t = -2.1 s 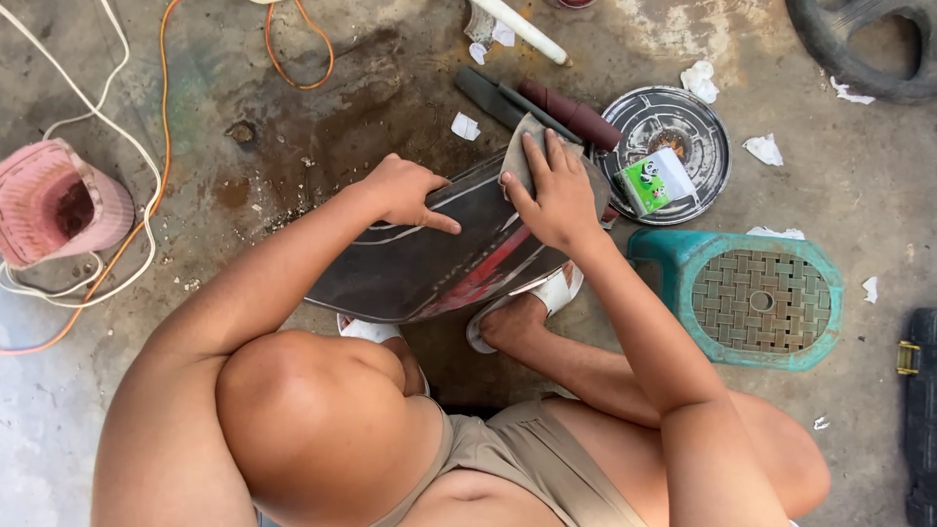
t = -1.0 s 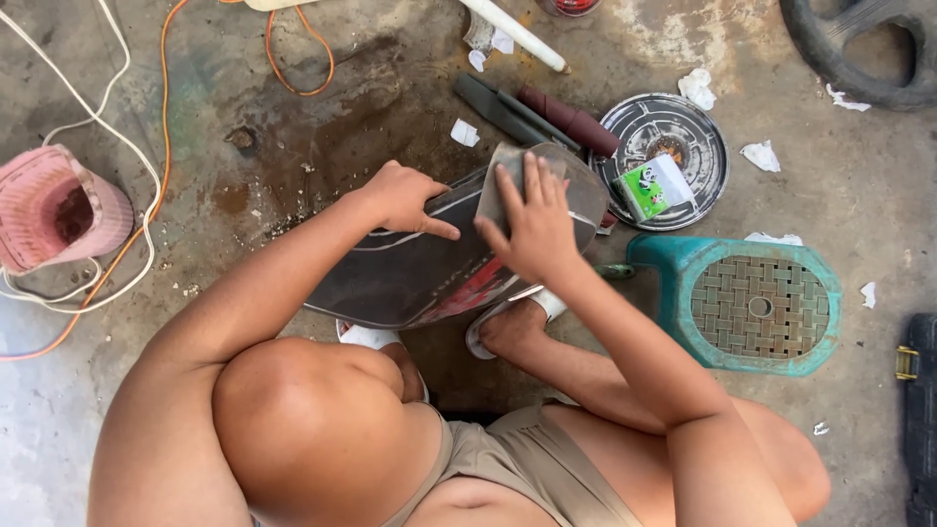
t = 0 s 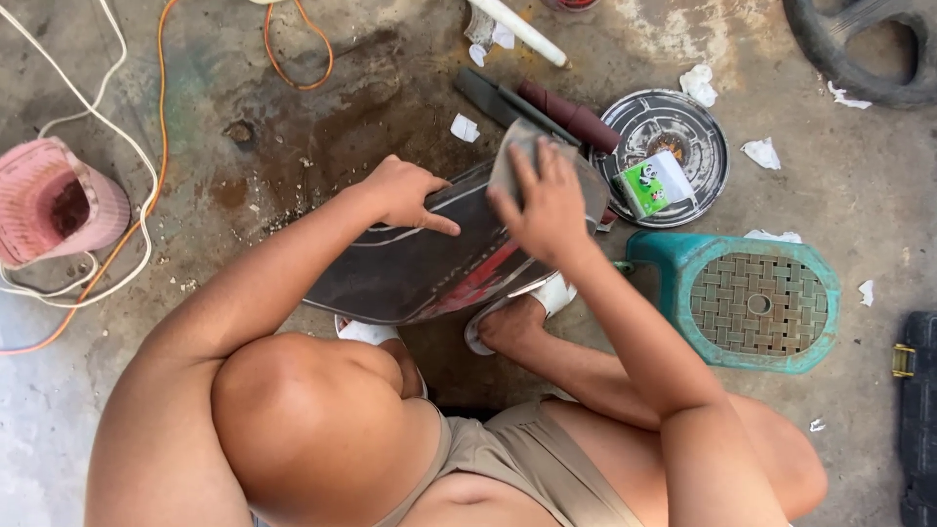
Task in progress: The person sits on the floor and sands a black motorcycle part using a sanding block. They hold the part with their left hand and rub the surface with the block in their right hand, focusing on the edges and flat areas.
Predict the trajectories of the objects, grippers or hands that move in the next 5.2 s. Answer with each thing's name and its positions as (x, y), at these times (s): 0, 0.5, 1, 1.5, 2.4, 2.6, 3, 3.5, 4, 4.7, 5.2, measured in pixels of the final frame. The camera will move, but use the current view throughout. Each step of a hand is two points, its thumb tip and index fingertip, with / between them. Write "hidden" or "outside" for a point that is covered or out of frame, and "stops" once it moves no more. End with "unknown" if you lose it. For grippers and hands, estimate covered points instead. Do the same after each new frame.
sandpaper sheet: (529, 151) (509, 179) (535, 152) (518, 172) (518, 166) (521, 161) (511, 170) (548, 139) (521, 155) (539, 146) (530, 149)
right hand: (492, 193)/(512, 145) (471, 227)/(488, 171) (502, 185)/(520, 146) (480, 215)/(496, 165) (476, 219)/(494, 165) (479, 216)/(502, 158) (468, 227)/(480, 176) (505, 177)/(516, 141) (488, 203)/(491, 163) (496, 183)/(506, 149) (489, 188)/(496, 154)

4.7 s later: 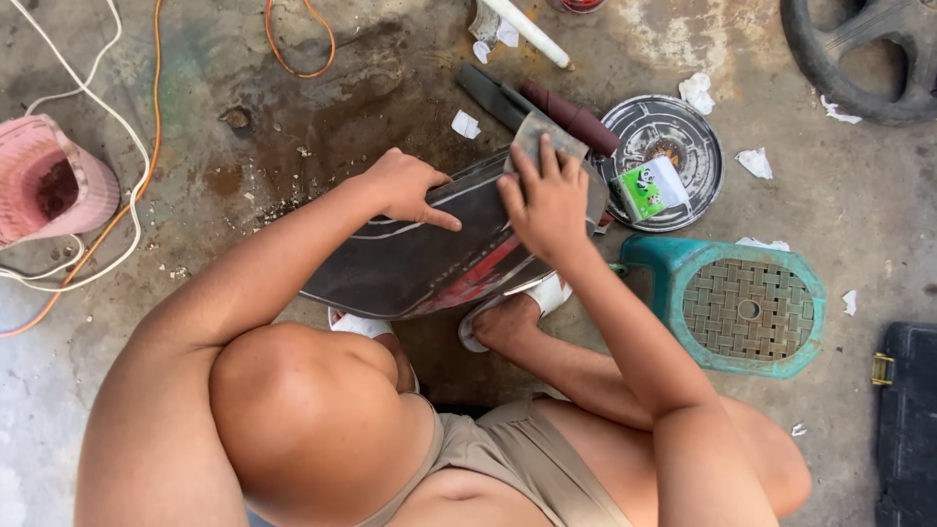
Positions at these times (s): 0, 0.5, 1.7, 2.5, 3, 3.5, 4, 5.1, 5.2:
sandpaper sheet: (545, 146) (536, 148) (526, 161) (537, 147) (551, 143) (526, 161) (534, 154) (538, 141) (507, 164)
right hand: (500, 181)/(511, 147) (493, 186)/(502, 152) (481, 211)/(491, 170) (495, 189)/(494, 153) (519, 175)/(516, 143) (491, 201)/(486, 168) (494, 198)/(495, 160) (495, 183)/(494, 145) (462, 223)/(459, 179)

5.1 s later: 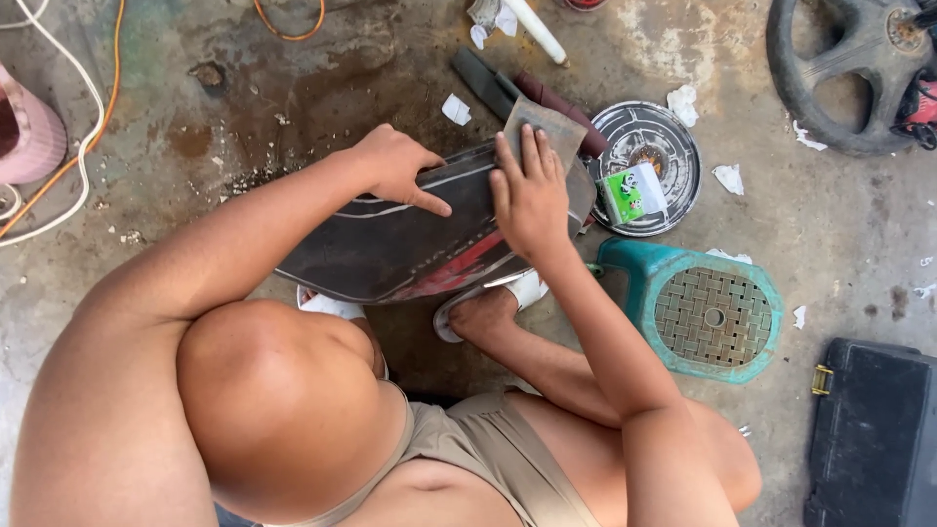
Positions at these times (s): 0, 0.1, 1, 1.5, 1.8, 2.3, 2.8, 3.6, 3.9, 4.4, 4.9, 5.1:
sandpaper sheet: (542, 135) (508, 154) (522, 164) (565, 139) (555, 147) (564, 136) (545, 143) (554, 148) (539, 152) (560, 142) (565, 142) (550, 146)
left hand: (450, 214)/(438, 166) (447, 214)/(437, 163) (452, 213)/(441, 165) (453, 215)/(442, 166) (456, 213)/(442, 166) (456, 211)/(441, 167) (456, 210)/(441, 165) (456, 211)/(443, 164) (456, 212)/(443, 166) (454, 217)/(441, 170) (458, 208)/(452, 160) (469, 196)/(454, 158)
right hand: (494, 173)/(497, 134) (457, 210)/(458, 165) (441, 233)/(478, 165) (466, 197)/(525, 139) (457, 209)/(519, 145) (479, 179)/(531, 130) (462, 208)/(512, 143) (463, 215)/(519, 146) (451, 227)/(503, 153) (462, 194)/(525, 137) (477, 209)/(533, 131) (450, 202)/(514, 143)

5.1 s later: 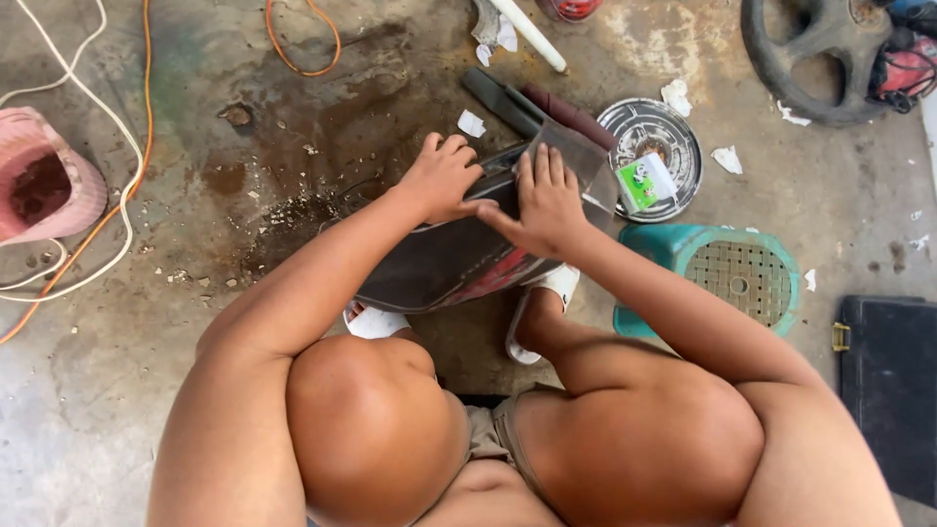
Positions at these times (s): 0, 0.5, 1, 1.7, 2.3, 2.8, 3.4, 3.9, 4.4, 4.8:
sandpaper sheet: (567, 155) (584, 148) (562, 150) (570, 198) (571, 186) (544, 175) (563, 160) (558, 163) (541, 167) (524, 179)
left hand: (492, 207)/(472, 175) (483, 217)/(468, 177) (475, 236)/(466, 175) (461, 261)/(456, 201) (459, 240)/(456, 189) (487, 165)/(450, 169) (480, 177)/(439, 204) (484, 182)/(460, 199) (482, 187)/(462, 193) (483, 180)/(457, 201)
right hand: (479, 213)/(529, 156) (496, 193)/(547, 135) (494, 221)/(528, 146) (509, 276)/(530, 199) (505, 215)/(552, 157) (489, 186)/(532, 151) (488, 156)/(537, 137) (487, 176)/(535, 145) (472, 195)/(525, 157) (449, 232)/(501, 177)

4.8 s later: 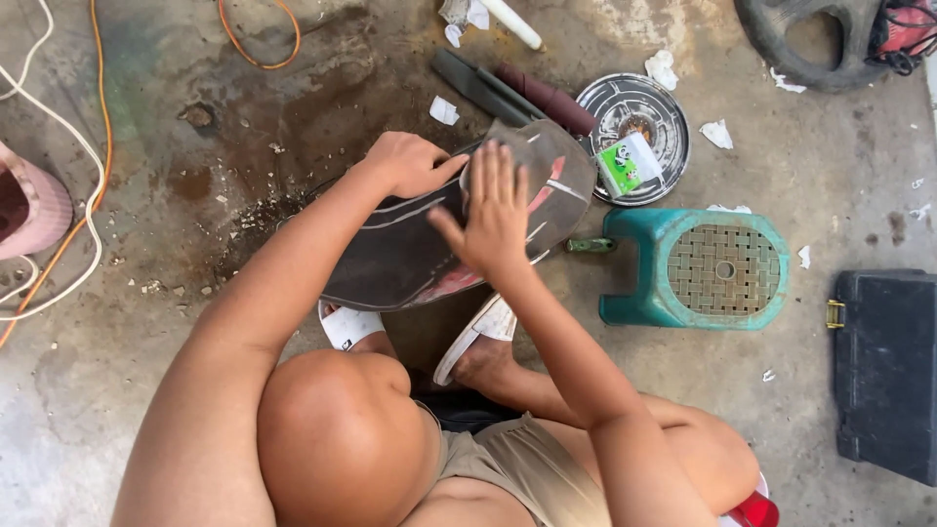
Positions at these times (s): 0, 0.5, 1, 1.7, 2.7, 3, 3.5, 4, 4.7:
sandpaper sheet: (502, 154) (566, 154) (540, 149) (566, 139) (547, 130) (549, 137) (553, 128) (555, 120) (545, 134)
left hand: (460, 156)/(436, 178) (456, 144)/(437, 175) (461, 145)/(421, 180) (465, 165)/(445, 164) (467, 156)/(448, 168) (467, 158)/(450, 162) (467, 155)/(446, 162) (466, 154)/(448, 162) (468, 147)/(428, 177)
right hand: (426, 214)/(478, 152) (511, 157)/(546, 130) (503, 191)/(487, 156) (532, 144)/(556, 119) (497, 171)/(514, 129) (503, 178)/(521, 136) (503, 158)/(527, 121) (514, 147)/(528, 115) (493, 174)/(501, 135)

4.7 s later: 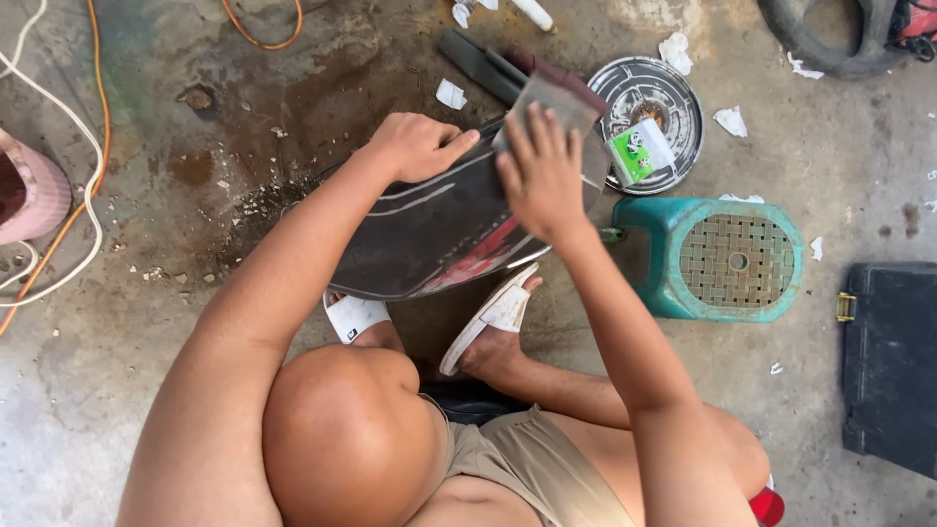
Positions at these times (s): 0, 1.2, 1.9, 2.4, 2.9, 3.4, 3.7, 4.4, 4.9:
sandpaper sheet: (553, 114) (603, 187) (586, 192) (560, 121) (546, 111) (540, 115) (549, 115) (543, 109) (525, 111)
left hand: (473, 128)/(432, 160) (469, 127)/(442, 159) (471, 133)/(454, 141) stops
right hand: (499, 156)/(507, 115) (621, 153)/(597, 147) (573, 160)/(599, 177) (539, 100)/(593, 92) (506, 122)/(562, 86) (516, 126)/(550, 140) (539, 135)/(559, 132) (558, 95)/(551, 104) (527, 111)/(530, 106)

